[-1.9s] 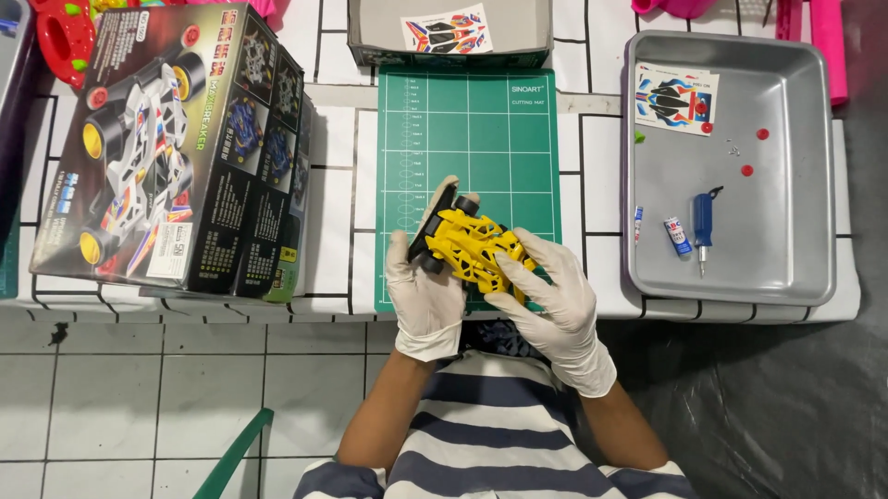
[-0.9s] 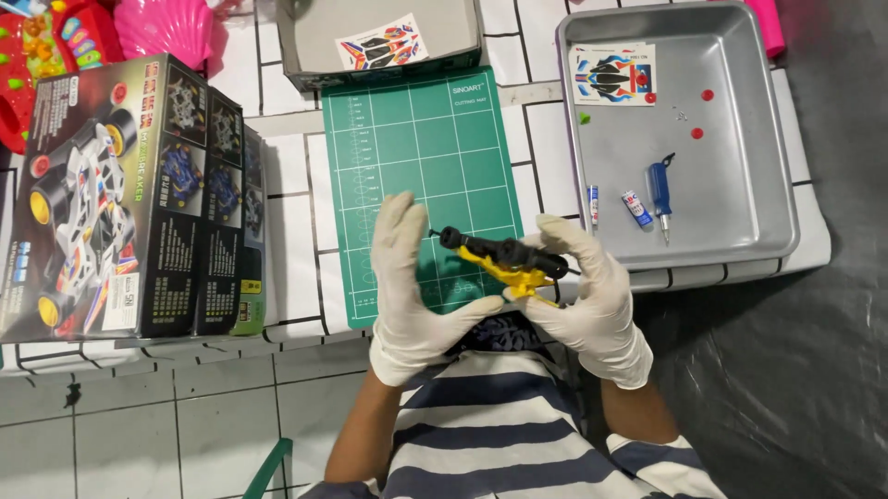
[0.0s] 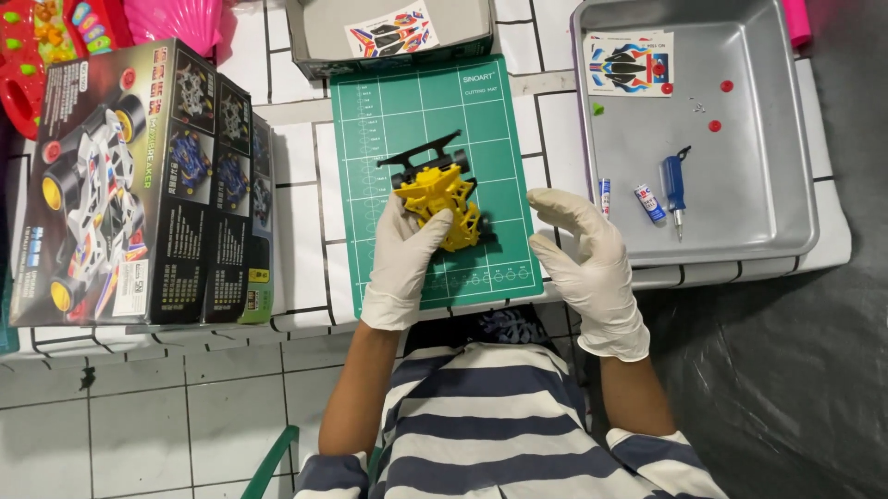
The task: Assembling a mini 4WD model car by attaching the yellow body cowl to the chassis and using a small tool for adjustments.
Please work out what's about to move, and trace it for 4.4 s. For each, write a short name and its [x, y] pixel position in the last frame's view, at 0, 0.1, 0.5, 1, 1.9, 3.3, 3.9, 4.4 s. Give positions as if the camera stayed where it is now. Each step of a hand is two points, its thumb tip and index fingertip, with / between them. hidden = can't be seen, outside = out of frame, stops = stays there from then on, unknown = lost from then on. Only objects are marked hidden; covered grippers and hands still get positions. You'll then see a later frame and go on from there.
yellow and black mini 4WD car: [438, 198] [425, 193] [420, 210] [437, 240] [451, 269] [521, 279] [506, 279] [464, 210]
left hand: [458, 215]/[425, 175] [441, 203]/[412, 167] [418, 208]/[405, 181] [459, 254]/[425, 206] [459, 295]/[443, 243] [504, 282]/[512, 249] [511, 290]/[505, 252] [479, 225]/[446, 180]
right hand: [523, 234]/[535, 190] [526, 230]/[534, 197] [575, 214]/[577, 199] [715, 127]/[709, 117] [687, 144]/[682, 133] [526, 263]/[558, 248] [534, 289]/[557, 238] [547, 250]/[538, 247]

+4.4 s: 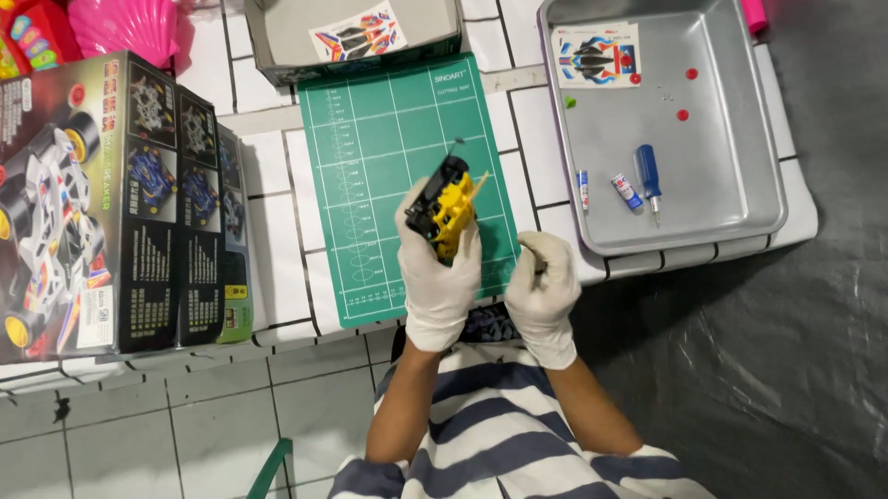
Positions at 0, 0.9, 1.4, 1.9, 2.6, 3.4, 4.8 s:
yellow and black mini 4WD car: [447, 208] [450, 216] [483, 241] [530, 280] [533, 274] [453, 235] [485, 264]
left hand: [463, 223]/[426, 179] [467, 235]/[435, 191] [492, 250]/[479, 212] [523, 273]/[519, 249] [523, 273]/[523, 243] [463, 241]/[445, 203] [473, 265]/[469, 232]
right hand: [532, 244]/[523, 241] [492, 392]/[491, 392] [512, 358]/[499, 356] [553, 281]/[565, 277] [547, 264]/[552, 284] [594, 271]/[576, 277] [494, 267]/[491, 263]

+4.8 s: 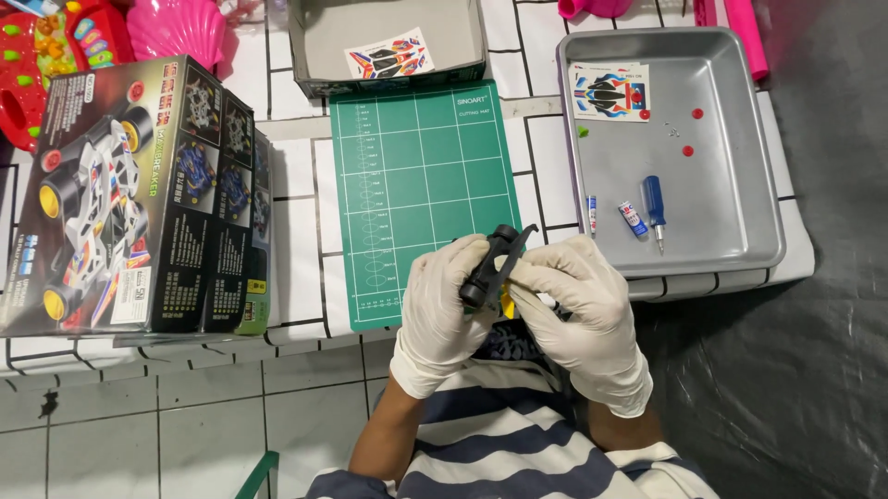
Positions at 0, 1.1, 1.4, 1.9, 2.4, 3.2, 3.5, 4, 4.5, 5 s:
yellow and black mini 4WD car: [497, 274] [504, 293] [512, 318] [508, 324] [506, 326] [455, 231] [452, 177] [441, 166] [428, 165] [431, 167]
red guide roller: [687, 151] [687, 151] [687, 151] [687, 151] [687, 151] [687, 151] [674, 149] [651, 147] [481, 206] [479, 210]
left hand: [483, 276]/[484, 243] [519, 302]/[511, 268] [533, 312]/[524, 281] [506, 315]/[509, 288] [512, 316]/[507, 285] [471, 237]/[454, 199] [459, 157]/[443, 143] [444, 160]/[422, 135] [459, 158]/[429, 132] [459, 161]/[430, 133]
right hand: [506, 277]/[504, 272] [542, 283]/[554, 300] [516, 333]/[526, 274] [504, 334]/[516, 301] [500, 329]/[518, 305] [631, 160]/[627, 139] [676, 145]/[668, 137] [655, 156]/[650, 124] [478, 216]/[481, 185] [477, 215]/[475, 189]

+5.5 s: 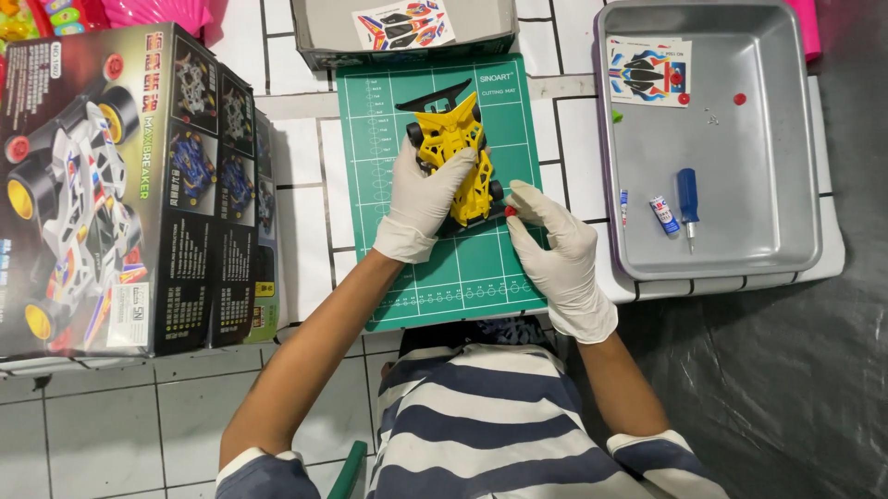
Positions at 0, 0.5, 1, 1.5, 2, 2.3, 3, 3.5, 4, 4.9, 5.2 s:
yellow and black mini 4WD car: [457, 159] [457, 160] [453, 157] [463, 155] [468, 147] [467, 151] [467, 151] [470, 160] [473, 195] [464, 242] [463, 244]
red guide roller: [511, 211] [503, 215] [507, 204] [515, 207] [544, 142] [543, 142] [538, 144] [547, 178] [512, 261] [464, 323] [463, 322]
red guide roller: [740, 98] [740, 98] [740, 98] [711, 121] [673, 152] [525, 213] [512, 213] [487, 231] [430, 255] [393, 276] [395, 276]
red guide roller: [683, 98] [683, 98] [683, 98] [683, 98] [683, 98] [683, 98] [683, 98] [683, 98] [642, 130] [551, 201] [545, 203]
left hand: [490, 156]/[457, 121] [492, 158]/[461, 119] [453, 124]/[446, 116] [454, 136]/[452, 119] [462, 133]/[443, 121] [464, 130]/[443, 122] [456, 130]/[440, 123] [466, 127]/[455, 120] [480, 162]/[479, 151] [485, 226]/[494, 220] [486, 227]/[494, 219]
right hand: [510, 216]/[513, 188] [504, 218]/[508, 185] [570, 220]/[586, 191] [740, 98]/[734, 84] [671, 160]/[682, 133] [523, 219]/[529, 195] [506, 215]/[511, 196] [662, 191]/[668, 165] [678, 99]/[677, 88] [548, 206]/[550, 185] [539, 210]/[538, 193]

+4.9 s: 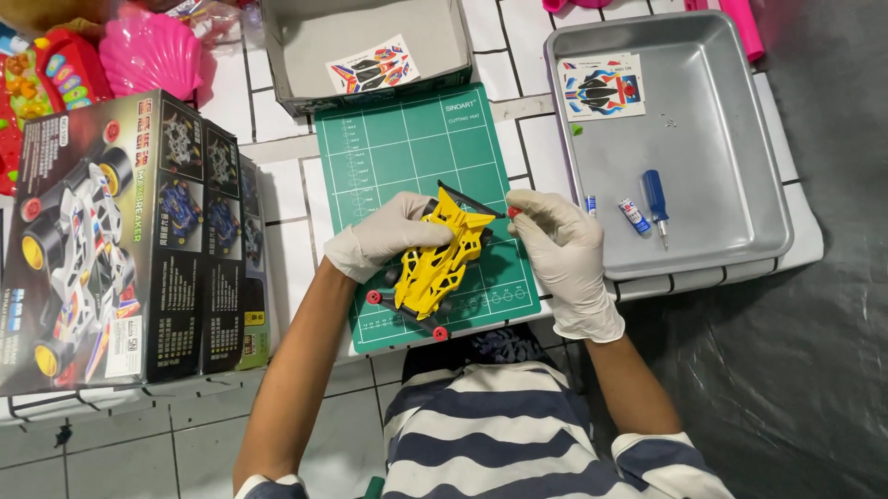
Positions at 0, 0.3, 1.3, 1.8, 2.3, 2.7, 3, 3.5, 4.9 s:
yellow and black mini 4WD car: [437, 258] [438, 261] [441, 256] [431, 267] [429, 289] [429, 290] [429, 292] [431, 294] [444, 195]
red guide roller: [440, 334] [441, 335] [443, 333] [421, 341] [396, 364] [394, 363] [393, 364] [399, 366] [485, 254]
red guide roller: [373, 297] [376, 295] [377, 298] [358, 297] [348, 301] [349, 297] [349, 297] [351, 302] [416, 262]
red guide roller: [512, 212] [506, 215] [504, 213] [507, 231] [510, 281] [510, 281] [510, 284] [511, 286] [473, 128]
red guide roller: [630, 90] [630, 90] [630, 90] [562, 138] [482, 196] [468, 215] [466, 220] [467, 225] [403, 136]
left hand: [454, 241]/[464, 236] [457, 242]/[466, 234] [458, 241]/[463, 237] [452, 246]/[442, 257] [459, 293]/[452, 291] [457, 293]/[452, 290] [460, 297]/[452, 295] [461, 303]/[457, 300] [455, 175]/[430, 162]
right hand: [511, 217]/[509, 197] [503, 222]/[499, 206] [613, 131]/[611, 120] [632, 87]/[635, 91] [485, 205]/[474, 185] [468, 221]/[456, 207] [468, 225]/[455, 215] [470, 229]/[455, 219] [461, 213]/[486, 168]

